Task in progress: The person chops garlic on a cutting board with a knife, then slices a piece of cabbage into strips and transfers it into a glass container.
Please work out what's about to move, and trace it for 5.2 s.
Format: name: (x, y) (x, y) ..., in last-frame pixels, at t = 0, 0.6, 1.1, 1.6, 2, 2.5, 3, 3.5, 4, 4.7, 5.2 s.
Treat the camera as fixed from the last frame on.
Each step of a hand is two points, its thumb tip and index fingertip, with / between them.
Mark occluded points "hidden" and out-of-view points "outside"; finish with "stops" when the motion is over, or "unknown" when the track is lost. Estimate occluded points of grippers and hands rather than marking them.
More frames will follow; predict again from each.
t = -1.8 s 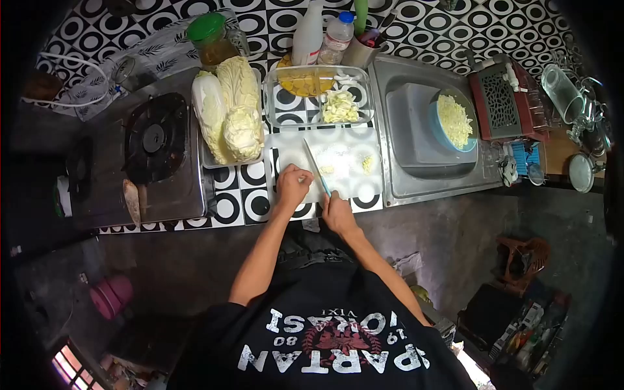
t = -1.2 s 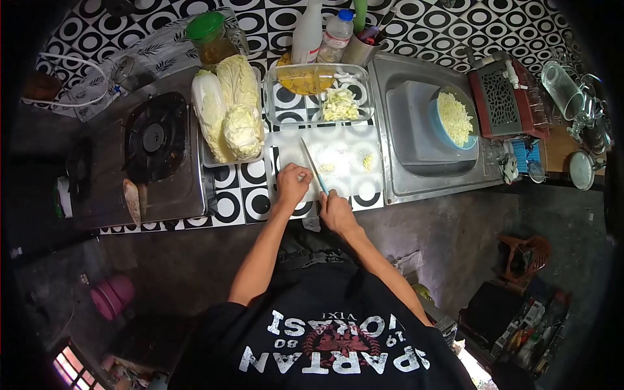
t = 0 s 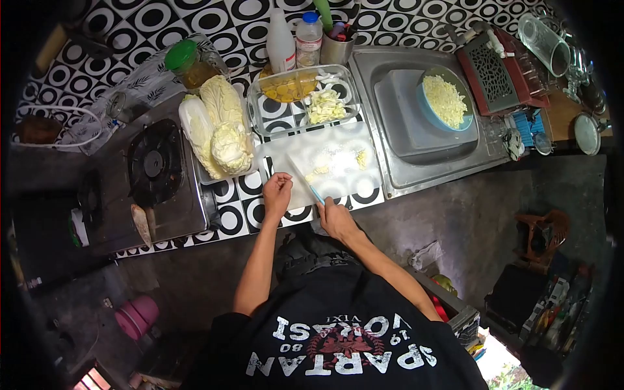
blue-handled kitchen knife: (307, 182) (350, 170) (369, 168) (368, 162) (344, 176) (337, 179) (332, 167) (326, 165) (326, 167) stops
peeled garlic clove: hidden hidden (316, 113) (317, 119) (326, 169) (322, 169) stops
left hand: (289, 181)/(290, 177) (305, 161)/(305, 156) (324, 116)/(318, 107) (322, 120)/(315, 117) (325, 174)/(318, 173) (327, 172)/(323, 166) (326, 171)/(322, 166) (326, 171)/(323, 168) (325, 171)/(322, 168) (322, 172)/(321, 172) (318, 174)/(321, 172)
right hand: (319, 204)/(328, 208) (359, 194)/(365, 198) (381, 193)/(383, 199) (378, 187)/(380, 193) (358, 200)/(363, 208) (348, 202)/(354, 208) (342, 187)/(348, 194) (337, 185)/(344, 191) (335, 188)/(342, 195) (332, 188)/(338, 194) (332, 193)/(339, 198)

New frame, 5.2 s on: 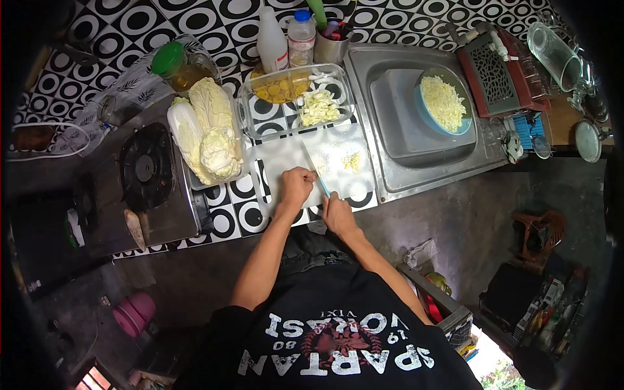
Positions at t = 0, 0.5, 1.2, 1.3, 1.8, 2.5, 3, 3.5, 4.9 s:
blue-handled kitchen knife: (318, 175) (317, 173) (315, 170) (316, 171) (316, 174) (320, 177) (314, 176) (314, 179) (377, 175)
left hand: (310, 178)/(313, 176) (309, 176)/(310, 174) (313, 178)/(312, 176) (310, 179)/(312, 177) (309, 179)/(312, 177) (309, 181)/(310, 176) (308, 181)/(311, 177) (306, 182)/(310, 180) (353, 169)/(348, 156)
right hand: (324, 197)/(332, 202) (326, 194)/(333, 202) (323, 192)/(331, 198) (324, 192)/(331, 199) (323, 197)/(330, 204) (328, 198)/(336, 205) (323, 199)/(331, 205) (322, 202)/(330, 208) (379, 196)/(379, 203)

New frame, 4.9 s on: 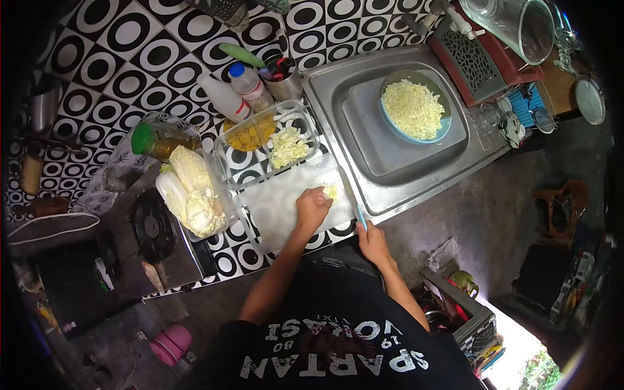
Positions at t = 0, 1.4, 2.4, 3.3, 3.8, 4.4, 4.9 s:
blue-handled kitchen knife: (355, 202) (330, 198) (328, 198) (337, 198) (337, 198) (331, 197) (341, 198)
left hand: (331, 201)/(323, 188) (326, 197)/(324, 191) (319, 198)/(322, 194) (329, 199)/(326, 188) (328, 196)/(326, 189) (327, 196)/(326, 188) (332, 200)/(320, 176)
right hand: (359, 224)/(363, 229) (336, 220)/(342, 225) (334, 222)/(341, 227) (343, 220)/(349, 227) (343, 220)/(350, 227) (337, 219)/(344, 225) (350, 217)/(357, 224)

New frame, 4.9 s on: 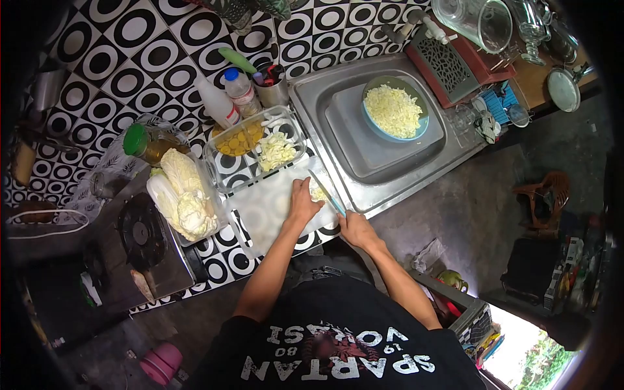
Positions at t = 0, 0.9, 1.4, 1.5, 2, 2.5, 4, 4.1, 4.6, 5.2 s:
blue-handled kitchen knife: (330, 197) (336, 196) (334, 200) (332, 200) (332, 201) (316, 212) (370, 190) (372, 185) (350, 171) (351, 181)
left hand: (320, 201)/(308, 178) (322, 207)/(311, 184) (320, 201)/(316, 181) (318, 201)/(315, 182) (314, 210)/(313, 193) (293, 218)/(290, 207) (273, 148)/(267, 142) (273, 149)/(267, 142) (272, 143)/(264, 138) (273, 143)/(270, 143)
right hand: (339, 214)/(346, 221) (343, 217)/(347, 221) (341, 220)/(345, 224) (340, 220)/(345, 225) (337, 221)/(341, 227) (323, 232)/(331, 238) (381, 200)/(369, 210) (382, 195)/(370, 204) (365, 181)/(357, 192) (365, 193)/(359, 202)

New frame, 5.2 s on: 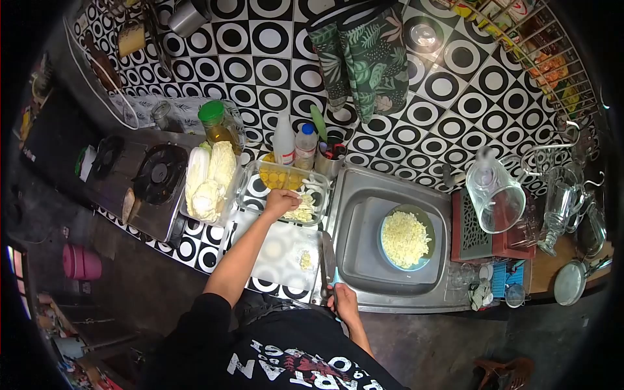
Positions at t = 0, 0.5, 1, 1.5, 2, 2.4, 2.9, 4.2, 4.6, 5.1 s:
blue-handled kitchen knife: (333, 269) (333, 266) (294, 276) (279, 276) (268, 271) (267, 271) (273, 270) (276, 269) (273, 259) (271, 272)
small pale vegetable piece: (298, 199) (289, 218) (268, 260) (261, 263) (264, 264) (263, 265) (265, 263) (272, 268) (269, 267) (260, 263)
left hand: (300, 200)/(298, 198) (287, 217)/(289, 215) (261, 261)/(270, 258) (261, 269)/(264, 259) (263, 266)/(263, 262) (263, 266)/(262, 262) (264, 266)/(264, 262) (270, 269)/(273, 268) (268, 268)/(270, 268) (262, 266)/(263, 257)
right hand: (337, 284)/(328, 288) (337, 282)/(327, 286) (296, 292)/(296, 296) (278, 297)/(285, 289) (266, 307)/(269, 280) (269, 306)/(268, 278) (273, 301)/(277, 276) (274, 299)/(280, 278) (273, 294)/(277, 268) (272, 301)/(275, 280)

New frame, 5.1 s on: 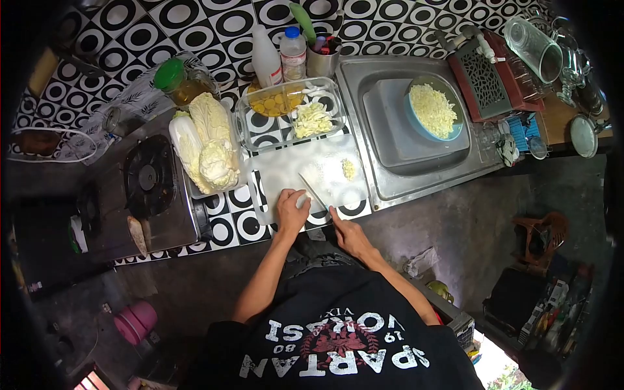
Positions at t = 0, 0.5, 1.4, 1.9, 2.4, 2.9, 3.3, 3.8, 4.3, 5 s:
blue-handled kitchen knife: (322, 201) (326, 193) (316, 196) (309, 190) (315, 190) (313, 190) (305, 189) (332, 176) (322, 182) (318, 185)
small pale vegetable piece: (305, 197) (310, 193) (309, 195) (307, 197) (309, 194) (309, 196) (306, 196) (311, 192) (314, 186) (314, 187)
left hand: (309, 200)/(305, 190) (312, 197)/(309, 189) (307, 195)/(305, 193) (306, 195)/(306, 194) (308, 194)/(307, 194) (303, 195)/(305, 193) (301, 196)/(303, 196) (308, 193)/(306, 192) (312, 186)/(312, 184) (313, 187)/(312, 184)
right hand: (338, 230)/(332, 206) (338, 222)/(335, 198) (332, 225)/(327, 201) (324, 223)/(317, 196) (329, 216)/(324, 191) (326, 222)/(324, 195) (322, 223)/(314, 193) (342, 207)/(343, 180) (332, 214)/(332, 187) (329, 220)/(326, 191)

